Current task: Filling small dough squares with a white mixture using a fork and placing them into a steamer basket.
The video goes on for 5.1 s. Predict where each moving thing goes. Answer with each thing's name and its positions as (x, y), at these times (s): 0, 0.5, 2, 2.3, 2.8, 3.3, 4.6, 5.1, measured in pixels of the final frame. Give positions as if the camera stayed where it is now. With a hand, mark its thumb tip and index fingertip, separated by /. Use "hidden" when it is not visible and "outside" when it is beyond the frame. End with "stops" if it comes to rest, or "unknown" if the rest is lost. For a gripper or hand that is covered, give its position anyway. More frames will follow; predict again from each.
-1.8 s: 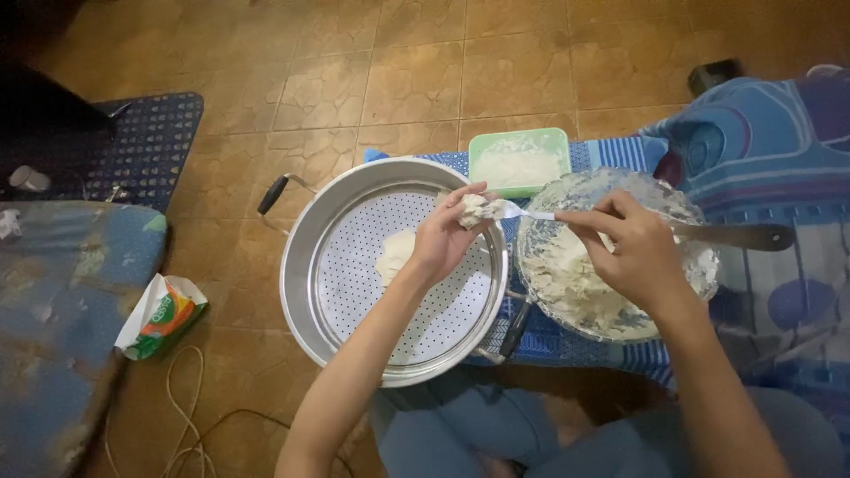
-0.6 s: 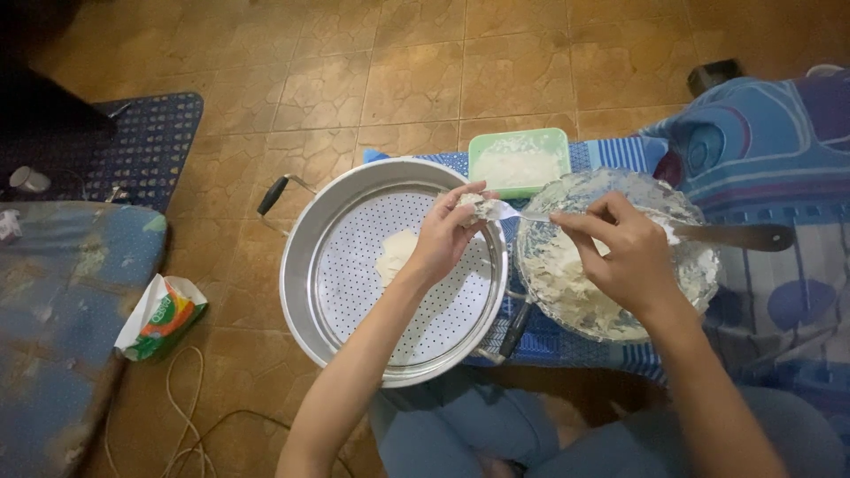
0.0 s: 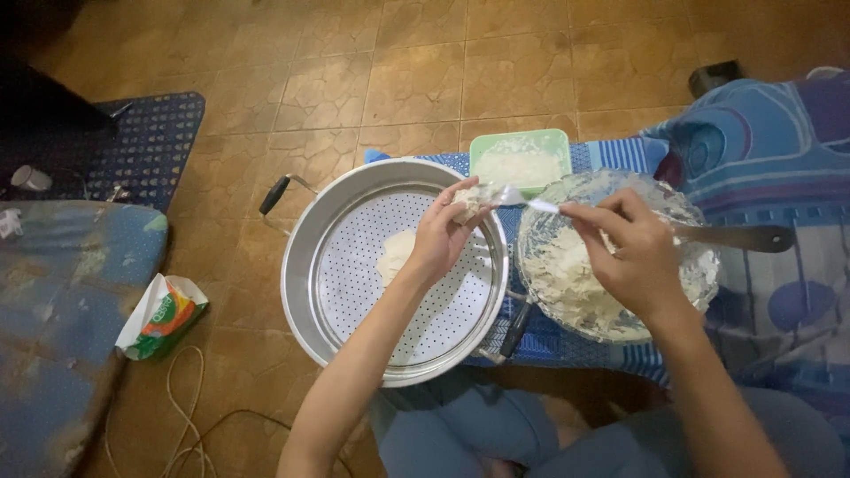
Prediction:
metal fork: (534, 203) (526, 213) (519, 214) (528, 214) (528, 223) (527, 221) (529, 209) (533, 212)
ball of white mixture: (469, 202) (466, 206) (466, 203) (467, 210) (466, 225) (471, 226) (471, 215) (471, 217)
left hand: (464, 204)/(475, 178) (461, 205)/(477, 176) (461, 212)/(475, 174) (448, 200)/(479, 176) (434, 186)/(486, 210) (441, 188)/(491, 216) (445, 189)/(485, 196) (464, 207)/(486, 195)
right hand: (577, 213)/(564, 208) (568, 217)/(558, 217) (566, 220)/(546, 220) (577, 217)/(557, 216) (572, 220)/(557, 224) (573, 224)/(558, 225) (574, 216)/(562, 215) (580, 216)/(566, 215)

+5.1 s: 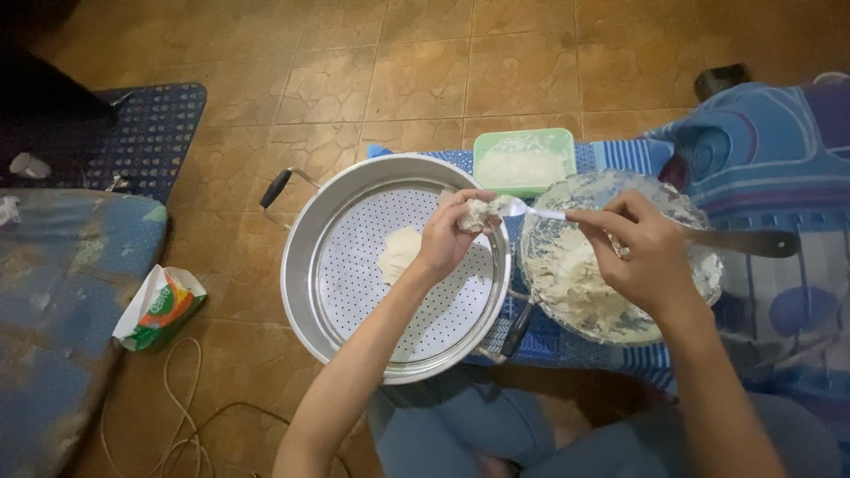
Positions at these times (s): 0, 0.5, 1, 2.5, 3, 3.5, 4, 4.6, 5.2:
metal fork: (538, 211) (534, 213) (541, 197) (523, 210) (522, 199) (533, 201) (532, 205) (529, 207) (517, 217)
ball of white mixture: (474, 215) (472, 212) (470, 210) (472, 211) (470, 207) (473, 206) (475, 207) (467, 206) (459, 194)
left hand: (467, 205)/(490, 193) (461, 194)/(488, 185) (464, 197)/(483, 186) (434, 188)/(491, 182) (430, 190)/(484, 176) (435, 191)/(485, 179) (454, 189)/(485, 177) (450, 193)/(478, 172) (408, 180)/(458, 166)
right hand: (585, 215)/(570, 214) (579, 219)/(565, 218) (587, 209)/(571, 205) (570, 217)/(553, 214) (569, 218)/(549, 208) (581, 213)/(562, 207) (579, 213)/(561, 208) (576, 212)/(558, 212) (562, 225)/(546, 224)

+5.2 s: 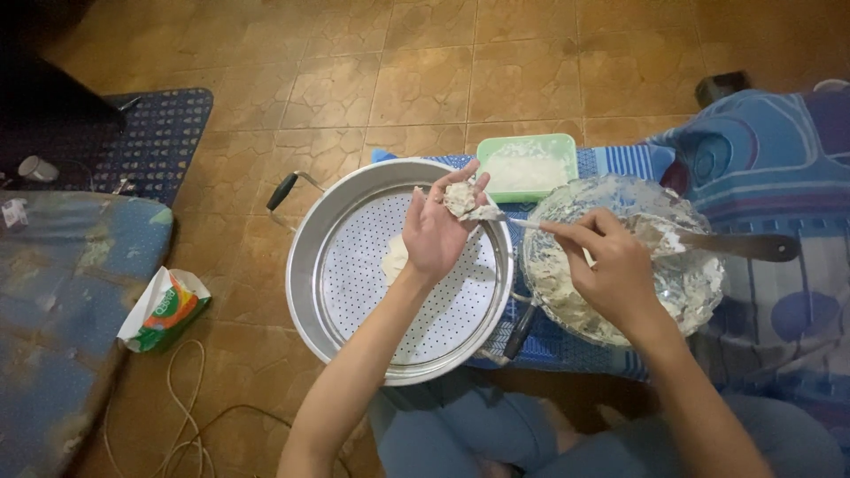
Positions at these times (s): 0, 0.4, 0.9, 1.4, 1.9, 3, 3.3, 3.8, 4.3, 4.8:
metal fork: (517, 222) (520, 214) (514, 214) (513, 224) (511, 218) (509, 215) (509, 221) (521, 205) (534, 201) (531, 210)
left hand: (410, 186)/(459, 172) (431, 186)/(449, 188) (425, 187)/(461, 174) (430, 190)/(464, 180) (428, 192)/(465, 180) (415, 194)/(467, 176) (414, 194)/(467, 175) (407, 195)/(463, 185) (416, 195)/(470, 185) (429, 191)/(474, 180)
right hand: (561, 229)/(545, 229) (566, 227)/(547, 223) (557, 230)/(540, 219) (562, 235)/(537, 235) (558, 233)/(532, 229) (556, 234)/(532, 225) (554, 235)/(532, 232) (568, 227)/(543, 216) (584, 218)/(561, 210) (581, 218)/(558, 217)

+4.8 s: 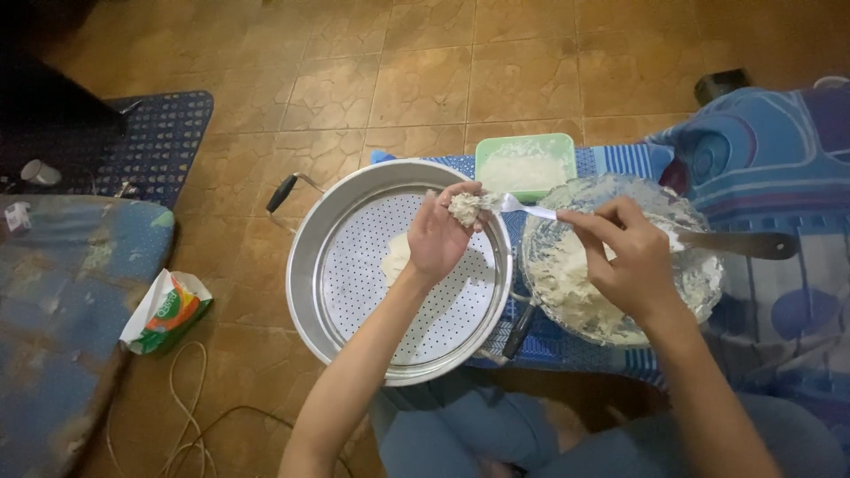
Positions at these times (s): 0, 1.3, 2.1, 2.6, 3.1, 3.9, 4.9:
left hand: (429, 190)/(475, 179) (453, 199)/(475, 183) (431, 190)/(471, 180) (431, 190)/(472, 178) (426, 190)/(464, 178) (424, 190)/(444, 170) (434, 186)/(471, 187)
right hand: (581, 217)/(559, 216) (577, 223)/(554, 223) (573, 224)/(549, 220) (565, 231)/(537, 222) (576, 225)/(547, 214) (572, 229)/(545, 223) (573, 227)/(543, 211)

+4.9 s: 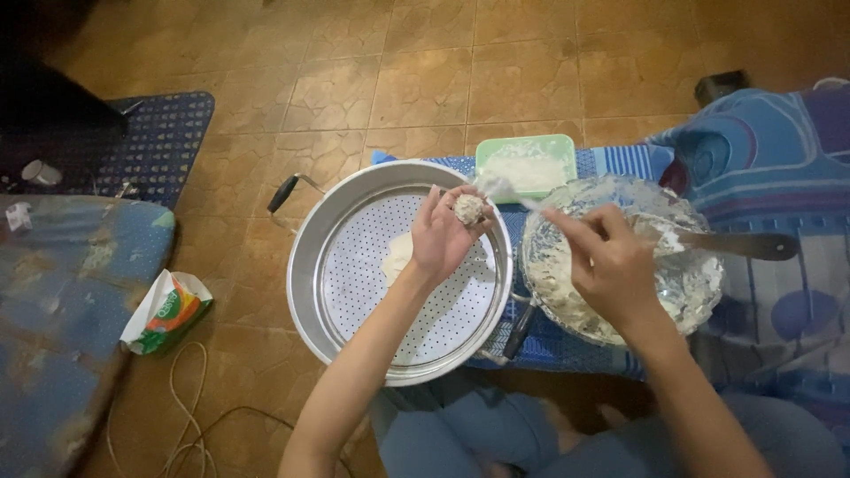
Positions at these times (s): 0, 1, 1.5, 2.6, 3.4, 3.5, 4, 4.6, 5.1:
metal fork: (522, 200) (515, 224) (527, 209) (526, 215) (517, 220) (521, 208) (521, 214) (527, 210) (532, 205)
left hand: (435, 186)/(471, 187) (420, 185)/(460, 176) (423, 188)/(455, 176) (428, 185)/(470, 183) (429, 190)/(469, 180) (430, 191)/(468, 182) (434, 192)/(477, 181) (430, 191)/(478, 174) (422, 189)/(463, 183)
right hand: (573, 227)/(543, 211) (569, 235)/(539, 230) (581, 225)/(556, 218) (579, 226)/(552, 225) (566, 232)/(540, 232) (569, 230)/(543, 221) (573, 226)/(547, 222) (578, 227)/(552, 219) (580, 223)/(557, 217)

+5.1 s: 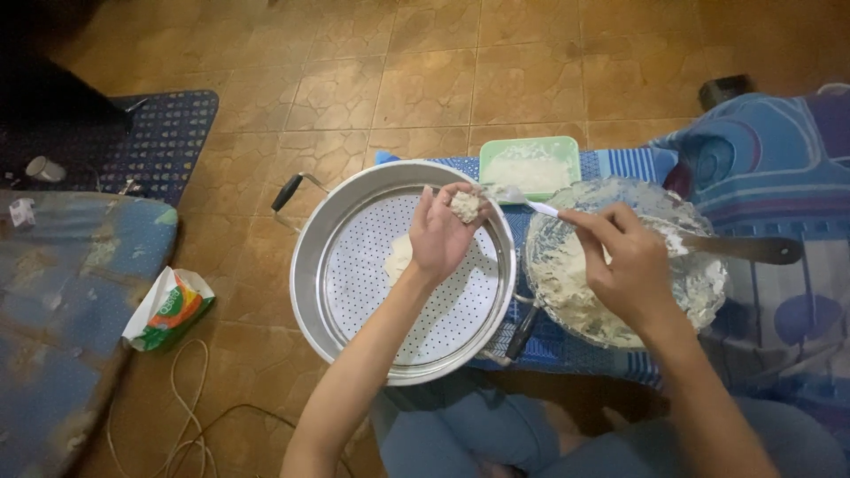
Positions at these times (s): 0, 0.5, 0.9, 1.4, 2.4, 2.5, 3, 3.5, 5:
metal fork: (534, 204) (530, 210) (528, 202) (522, 215) (509, 222) (502, 225) (524, 215) (514, 209) (522, 212)
ball of white mixture: (465, 206) (467, 196) (459, 203) (462, 205) (455, 191) (455, 192) (457, 198) (461, 205) (465, 206)
left hand: (424, 188)/(465, 182) (426, 186)/(456, 182) (428, 189)/(457, 178) (429, 185)/(466, 179) (416, 178)/(460, 160) (415, 179)/(459, 160) (424, 186)/(449, 164) (426, 181)/(462, 180) (429, 186)/(468, 181)
right hand: (582, 223)/(559, 216) (578, 227)/(556, 219) (575, 226)/(553, 215) (575, 230)/(547, 226) (553, 237)/(533, 230) (544, 241)/(524, 237) (567, 234)/(549, 227) (560, 236)/(535, 226) (563, 231)/(543, 222)

